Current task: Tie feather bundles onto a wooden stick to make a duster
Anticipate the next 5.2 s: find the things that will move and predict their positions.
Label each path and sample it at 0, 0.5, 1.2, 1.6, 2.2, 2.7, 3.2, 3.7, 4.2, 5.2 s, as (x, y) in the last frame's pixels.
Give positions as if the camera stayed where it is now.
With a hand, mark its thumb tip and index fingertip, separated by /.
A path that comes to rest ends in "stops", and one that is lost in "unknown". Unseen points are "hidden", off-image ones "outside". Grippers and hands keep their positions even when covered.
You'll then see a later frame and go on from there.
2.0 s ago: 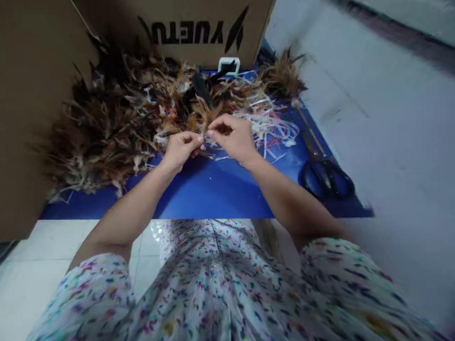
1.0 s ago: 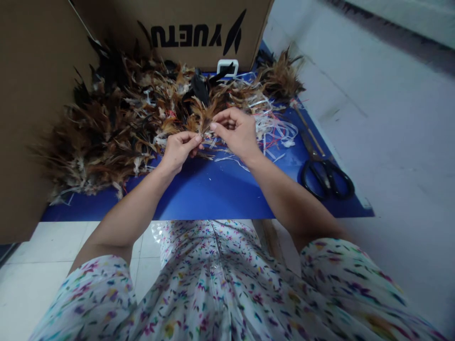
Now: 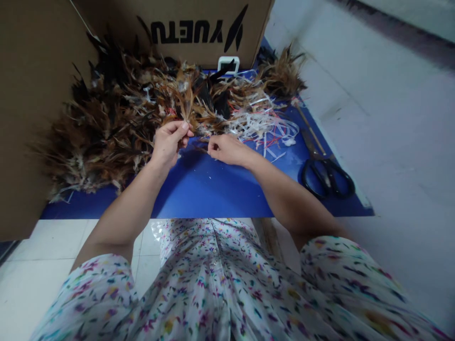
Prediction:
small bunch of brown feathers: (186, 103) (186, 103) (188, 104) (188, 105) (188, 105) (189, 104) (190, 105) (193, 110) (202, 115) (208, 118)
single brown feather: (200, 147) (201, 138) (204, 139) (202, 137) (201, 136) (202, 135) (202, 133) (203, 130) hidden hidden
left hand: (192, 120)/(189, 128) (192, 120)/(189, 128) (194, 121)/(190, 129) (192, 122)/(190, 129) (194, 121)/(190, 129) (193, 122)/(190, 129) (195, 123)/(191, 130) (198, 125)/(193, 132) (206, 134)/(199, 138) (205, 134)/(201, 140)
right hand: (211, 152)/(210, 155) (207, 153)/(206, 144) (204, 152)/(211, 151) (203, 152)/(208, 146) (208, 150)/(206, 143) (208, 148)/(206, 139) (207, 141)/(210, 143) (209, 136)/(212, 136) (208, 117)/(216, 122) (199, 128)/(205, 122)

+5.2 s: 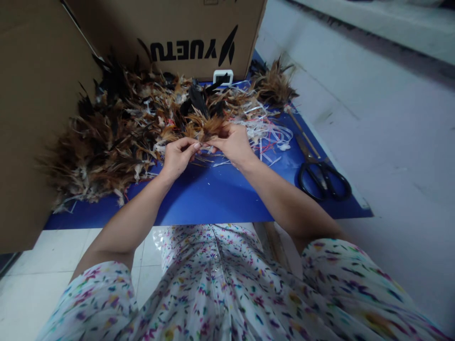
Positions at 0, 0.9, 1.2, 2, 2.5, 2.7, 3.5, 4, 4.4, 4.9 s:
small bunch of brown feathers: (205, 128) (205, 127) (204, 128) (205, 125) (186, 114) (185, 113) (180, 111) (181, 113) (187, 115) (188, 117)
left hand: (203, 143)/(199, 148) (203, 143)/(200, 149) (203, 143)/(200, 149) (200, 141)/(198, 145) (189, 130)/(186, 135) (187, 129)/(185, 134) (184, 127)/(182, 133) (186, 129)/(184, 135) (189, 132)/(186, 138) (194, 136)/(189, 141)
right hand: (196, 137)/(202, 131) (196, 137)/(205, 134) (197, 137)/(206, 136) (202, 137)/(206, 135) (207, 160)/(205, 161) (201, 160)/(201, 161) (203, 148)/(206, 146) (202, 151)/(204, 141) (202, 155)/(202, 149) (200, 159)/(200, 158)

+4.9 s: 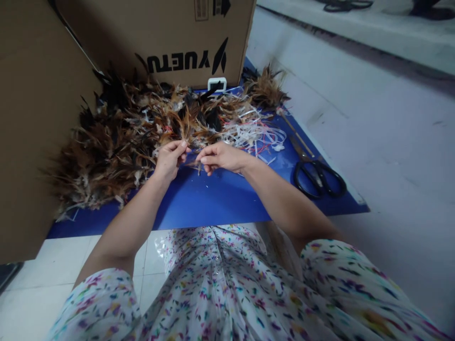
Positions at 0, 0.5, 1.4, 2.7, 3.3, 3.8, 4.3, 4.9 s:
small bunch of brown feathers: (185, 124) (194, 130) (193, 129) (189, 127) (198, 130) (198, 131) (200, 130) (187, 121)
left hand: (191, 141)/(187, 146) (196, 147)/(192, 148) (196, 147)/(192, 148) (194, 142)/(189, 147) (202, 147)/(197, 153) (204, 148)/(198, 154) (204, 151)/(198, 154) (191, 139)/(186, 144)
right hand: (198, 163)/(197, 162) (196, 145)/(200, 146) (194, 144)/(205, 142) (204, 151)/(205, 151) (201, 140)/(206, 140) (202, 142)/(204, 143) (201, 145)/(203, 145) (206, 155)/(203, 154)

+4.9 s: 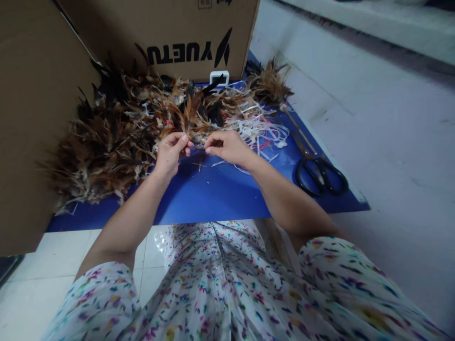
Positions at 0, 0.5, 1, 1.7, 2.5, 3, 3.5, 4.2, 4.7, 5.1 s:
small bunch of brown feathers: (188, 116) (185, 117) (184, 117) (198, 123) (192, 120) (196, 121) (200, 125) (201, 125) (202, 124) (199, 119)
left hand: (192, 133)/(187, 139) (189, 131)/(184, 138) (189, 132)/(185, 139) (199, 140)/(195, 145) (194, 134)/(190, 141) (197, 138)/(192, 143) (202, 142)/(197, 147) (203, 143)/(198, 148) (202, 142)/(197, 147) (196, 141)/(192, 145)
right hand: (207, 151)/(204, 150) (202, 160)/(200, 161) (205, 152)/(205, 156) (207, 142)/(207, 144) (194, 139)/(200, 145) (202, 136)/(204, 139) (207, 134)/(207, 140) (204, 139)/(208, 144) (202, 137)/(206, 142) (207, 133)/(207, 137)

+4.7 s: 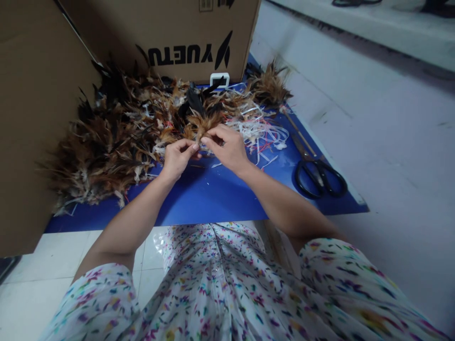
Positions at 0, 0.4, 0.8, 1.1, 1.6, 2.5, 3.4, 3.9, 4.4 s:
small bunch of brown feathers: (203, 125) (200, 120) (193, 115) (192, 115) (189, 115) (193, 122) (198, 125) (200, 127) (202, 126)
left hand: (202, 143)/(198, 148) (197, 142)/(192, 145) (191, 137)/(186, 141) (191, 134)/(186, 140) (190, 133)/(185, 140) (197, 138)/(191, 145) (204, 145)/(198, 149) stops
right hand: (202, 138)/(206, 143) (208, 134)/(208, 138) (206, 157)/(202, 159) (201, 167)/(200, 167) (202, 155)/(202, 157) (202, 138)/(211, 131) (203, 136)/(208, 131) (206, 141)/(204, 137) (207, 142)/(204, 142)

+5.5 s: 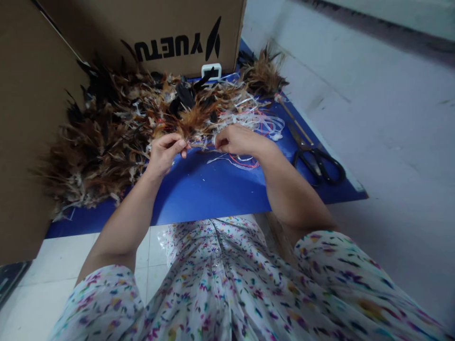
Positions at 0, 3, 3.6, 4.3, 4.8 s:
small bunch of brown feathers: (192, 121) (212, 146) stops
left hand: (189, 139)/(183, 147) (201, 151)/(198, 162) stops

